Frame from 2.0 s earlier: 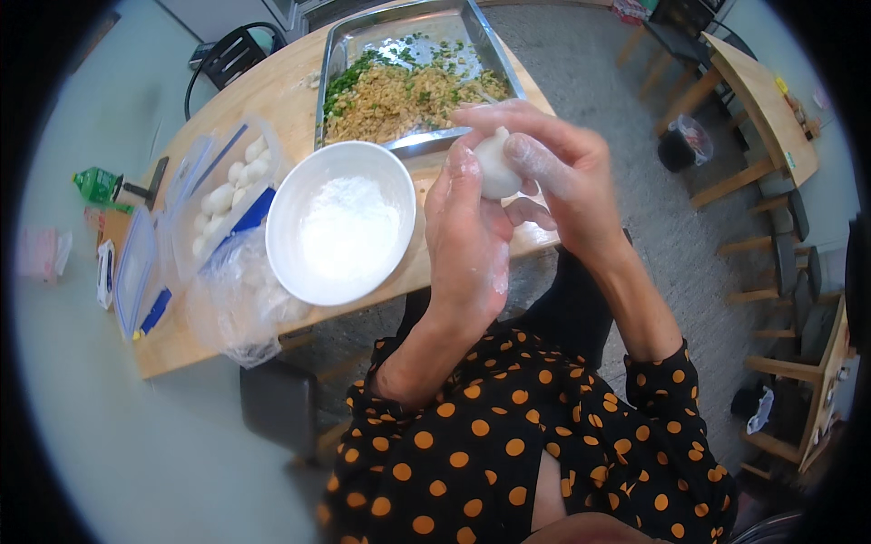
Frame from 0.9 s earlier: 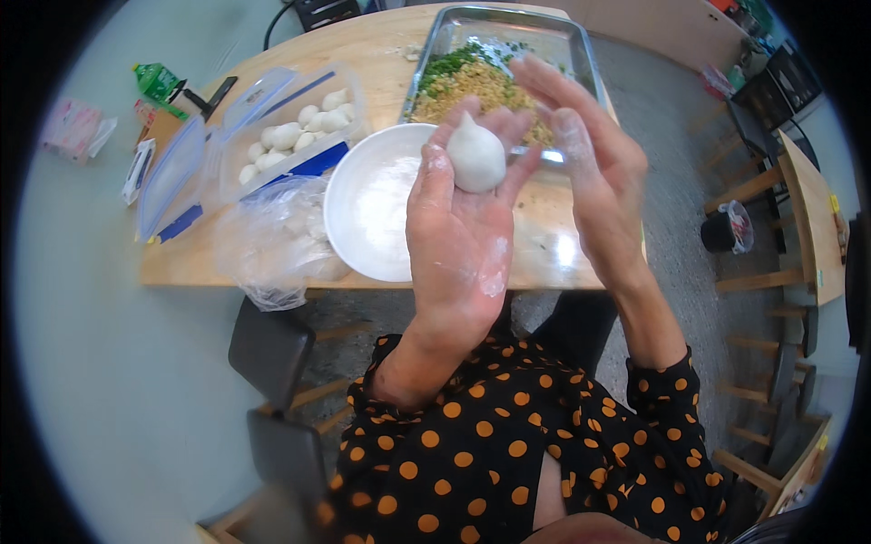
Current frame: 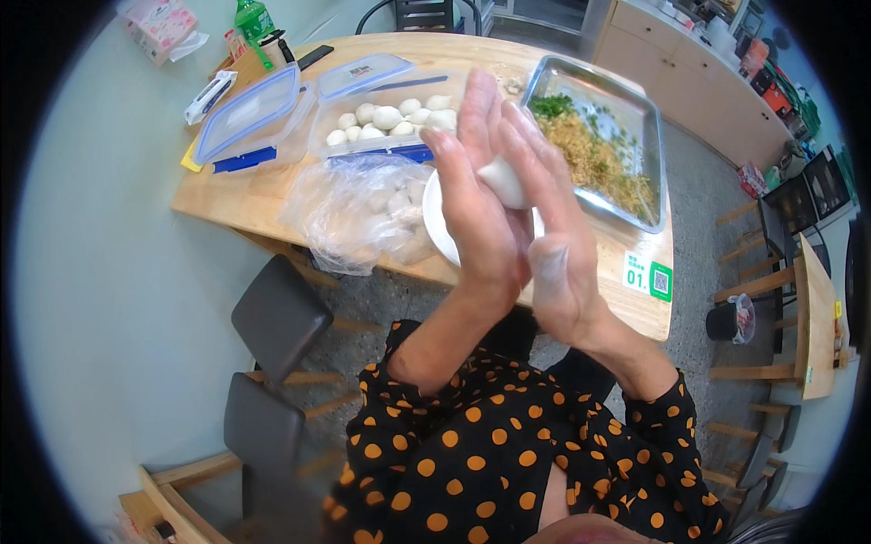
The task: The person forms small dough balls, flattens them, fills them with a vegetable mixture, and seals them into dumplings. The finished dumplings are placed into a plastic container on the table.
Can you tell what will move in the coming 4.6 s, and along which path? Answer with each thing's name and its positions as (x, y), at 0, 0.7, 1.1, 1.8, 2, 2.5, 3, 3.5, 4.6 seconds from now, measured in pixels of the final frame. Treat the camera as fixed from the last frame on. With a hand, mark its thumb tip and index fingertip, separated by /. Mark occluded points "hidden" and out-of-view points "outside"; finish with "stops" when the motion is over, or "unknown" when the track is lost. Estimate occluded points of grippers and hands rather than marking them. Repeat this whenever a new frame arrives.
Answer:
white teardrop-shaped dumpling: (505, 182) (515, 157) (498, 153) (361, 97) (352, 115) stops
clear plastic bag of dough: (361, 214) (361, 214) (361, 214) (361, 214) (361, 214) (361, 214) (361, 214) (349, 229) (347, 226)
left hand: (421, 135)/(481, 83) (483, 130)/(525, 136) (472, 115)/(514, 130) (375, 103)/(377, 87) (357, 125)/(358, 105) (357, 124)/(364, 112) (326, 178)/(322, 168) (322, 256)/(328, 235) (370, 216)/(373, 192)
right hand: (559, 254)/(504, 122) (539, 123)/(502, 125) (514, 114)/(484, 116) (593, 164)/(574, 165) (585, 172)/(564, 172) (570, 189)/(552, 185) (486, 191)/(458, 180) (368, 199)/(358, 203) (370, 176)/(374, 172)

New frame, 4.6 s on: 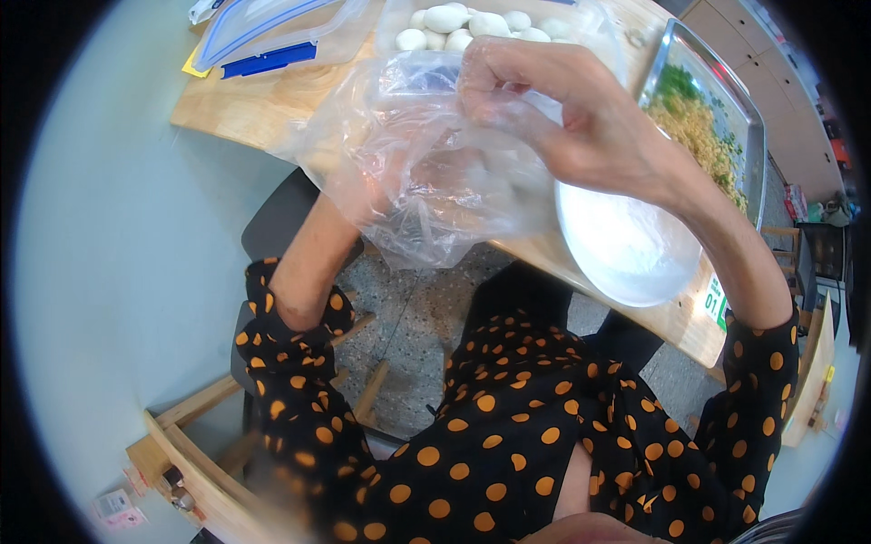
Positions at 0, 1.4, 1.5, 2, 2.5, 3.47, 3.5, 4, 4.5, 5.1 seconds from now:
clear plastic bag of dough: (429, 174) (444, 202) (444, 202) (444, 202) (447, 167) (430, 166) (430, 166) (450, 150) (504, 183) (504, 183)
white dough piece: hidden (385, 101) (410, 97) (260, 163) (308, 191) (334, 139) (332, 139) (294, 161) (367, 112) (738, 189)
small white dough lump: hidden (426, 80) (453, 76) (421, 115) (428, 132) (441, 164) (441, 164) hidden hidden hidden
left hand: (448, 153)/(453, 119) (367, 92)/(398, 92) (395, 79)/(426, 84) (237, 164)/(280, 155) (276, 174)/(310, 160) (365, 122)/(363, 127) (364, 123)/(362, 128) (299, 118)/(311, 116) (342, 89)/(382, 52) (760, 143)/(714, 62)
right hand: (492, 117)/(499, 112) (454, 117)/(398, 72) (452, 105)/(414, 75) (434, 136)/(422, 118) (442, 204)/(434, 199) (436, 76)/(413, 66) (451, 64)/(427, 53) (412, 218)/(385, 167) (630, 204)/(612, 131) (791, 210)/(742, 106)

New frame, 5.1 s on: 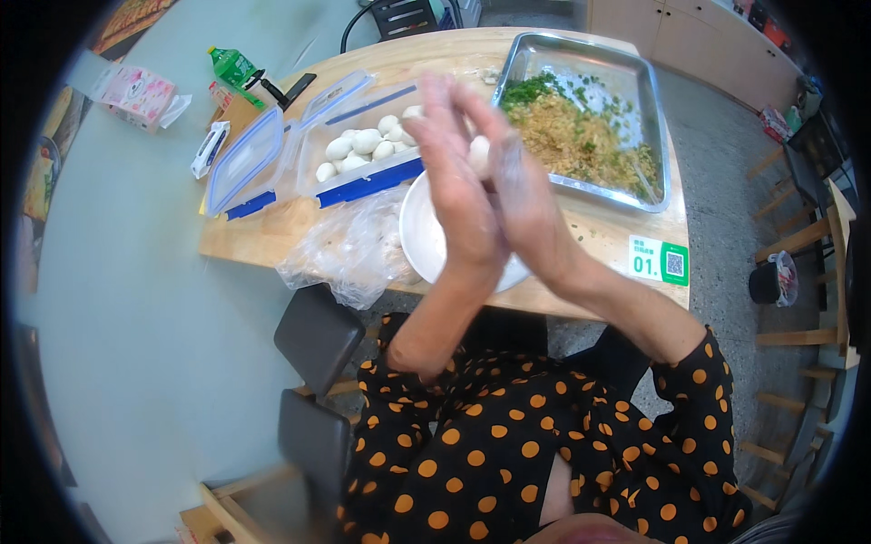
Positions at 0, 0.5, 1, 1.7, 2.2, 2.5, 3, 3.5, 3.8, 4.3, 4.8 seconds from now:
white dough piece: (480, 156) (457, 161) (411, 190) (447, 187) (449, 194) (452, 178) (456, 171) (473, 176) (469, 166) (477, 182) (488, 201)
left hand: (407, 131)/(438, 82) (401, 164)/(463, 120) (342, 152)/(392, 105) (398, 158)/(462, 172) (408, 144)/(463, 158) (392, 151)/(447, 139) (422, 156)/(461, 152) (433, 155)/(473, 145) (431, 176)/(456, 146) (450, 182)/(465, 166) (451, 197)/(473, 184)
right hand: (505, 130)/(466, 93) (454, 102)/(437, 60) (390, 194)/(393, 120) (470, 170)/(441, 150) (467, 195)/(435, 152) (472, 174)/(456, 142) (467, 170)/(454, 150) (485, 183)/(467, 158) (484, 169)/(469, 143) (493, 190)/(483, 171) (506, 207)/(492, 177)

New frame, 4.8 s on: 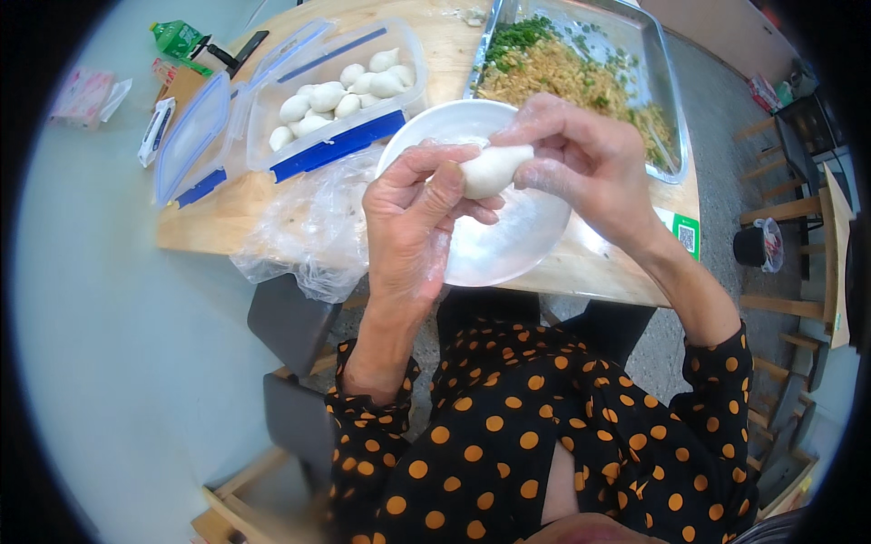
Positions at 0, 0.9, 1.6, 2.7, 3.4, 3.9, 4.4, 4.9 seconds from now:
white dough piece: (493, 169) (465, 169) (472, 207) (441, 176) (457, 175) (473, 179) (467, 182) (473, 186)
left hand: (446, 166)/(472, 146) (417, 152)/(466, 155) (472, 203)/(480, 188) (413, 156)/(437, 152) (456, 165)/(452, 147) (471, 182)/(463, 140) (461, 187)/(444, 132) (470, 196)/(455, 145)
right hand: (515, 176)/(499, 138) (485, 180)/(465, 135) (519, 150)/(506, 148) (478, 181)/(466, 156) (493, 171)/(480, 157) (500, 174)/(482, 152) (509, 183)/(480, 168) (508, 173)/(477, 161)

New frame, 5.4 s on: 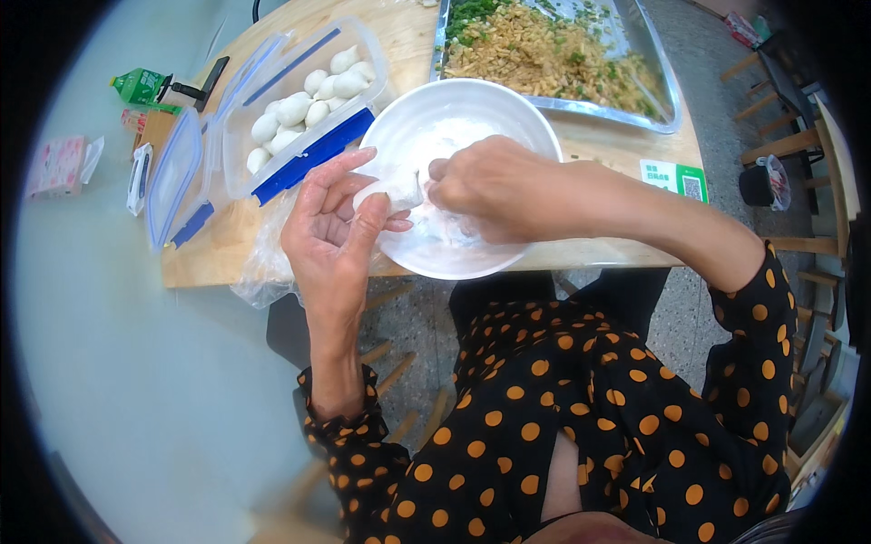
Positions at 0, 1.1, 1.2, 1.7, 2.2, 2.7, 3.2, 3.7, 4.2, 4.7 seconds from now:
white dough piece: (393, 192) (447, 151) (451, 158) (432, 158) (393, 180) (398, 184) (412, 159) (402, 155) (417, 150) (414, 154)
left hand: (385, 194)/(362, 153) (435, 148)/(405, 105) (430, 152)/(404, 105) (415, 161)/(395, 113) (375, 177)/(343, 136) (384, 184)/(358, 145) (384, 149)/(379, 114) (374, 151)/(359, 106) (400, 144)/(395, 104) (391, 156)/(391, 109)
right hand: (469, 196)/(450, 194) (482, 139)/(459, 129) (482, 146)/(458, 135) (462, 144)/(434, 139) (455, 188)/(436, 178) (433, 181)/(407, 172) (424, 165)/(394, 139) (416, 163)/(388, 131) (439, 153)/(406, 137) (420, 172)/(384, 140)

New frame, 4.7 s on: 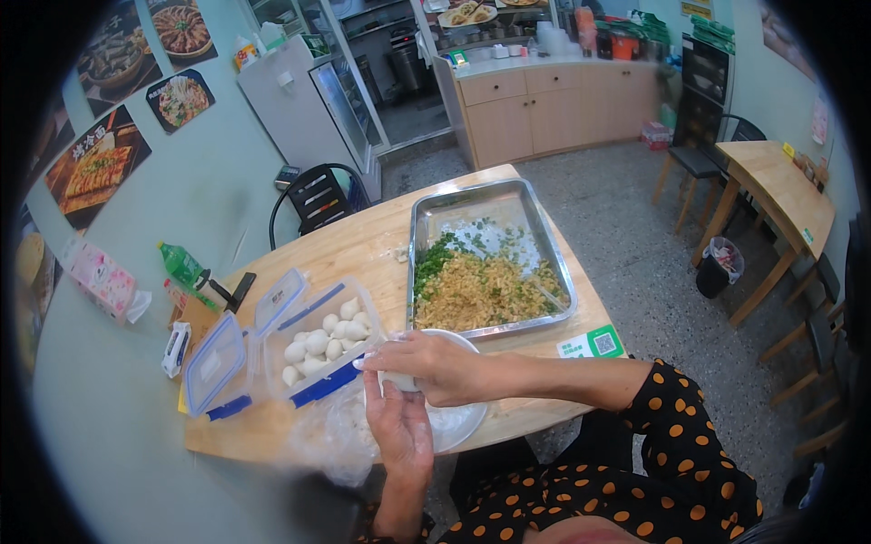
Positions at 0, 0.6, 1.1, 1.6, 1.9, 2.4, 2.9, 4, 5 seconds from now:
white dough piece: (399, 379) (400, 382) (400, 384) (402, 391) (401, 392) (404, 395) (400, 397) (405, 390) (401, 398)

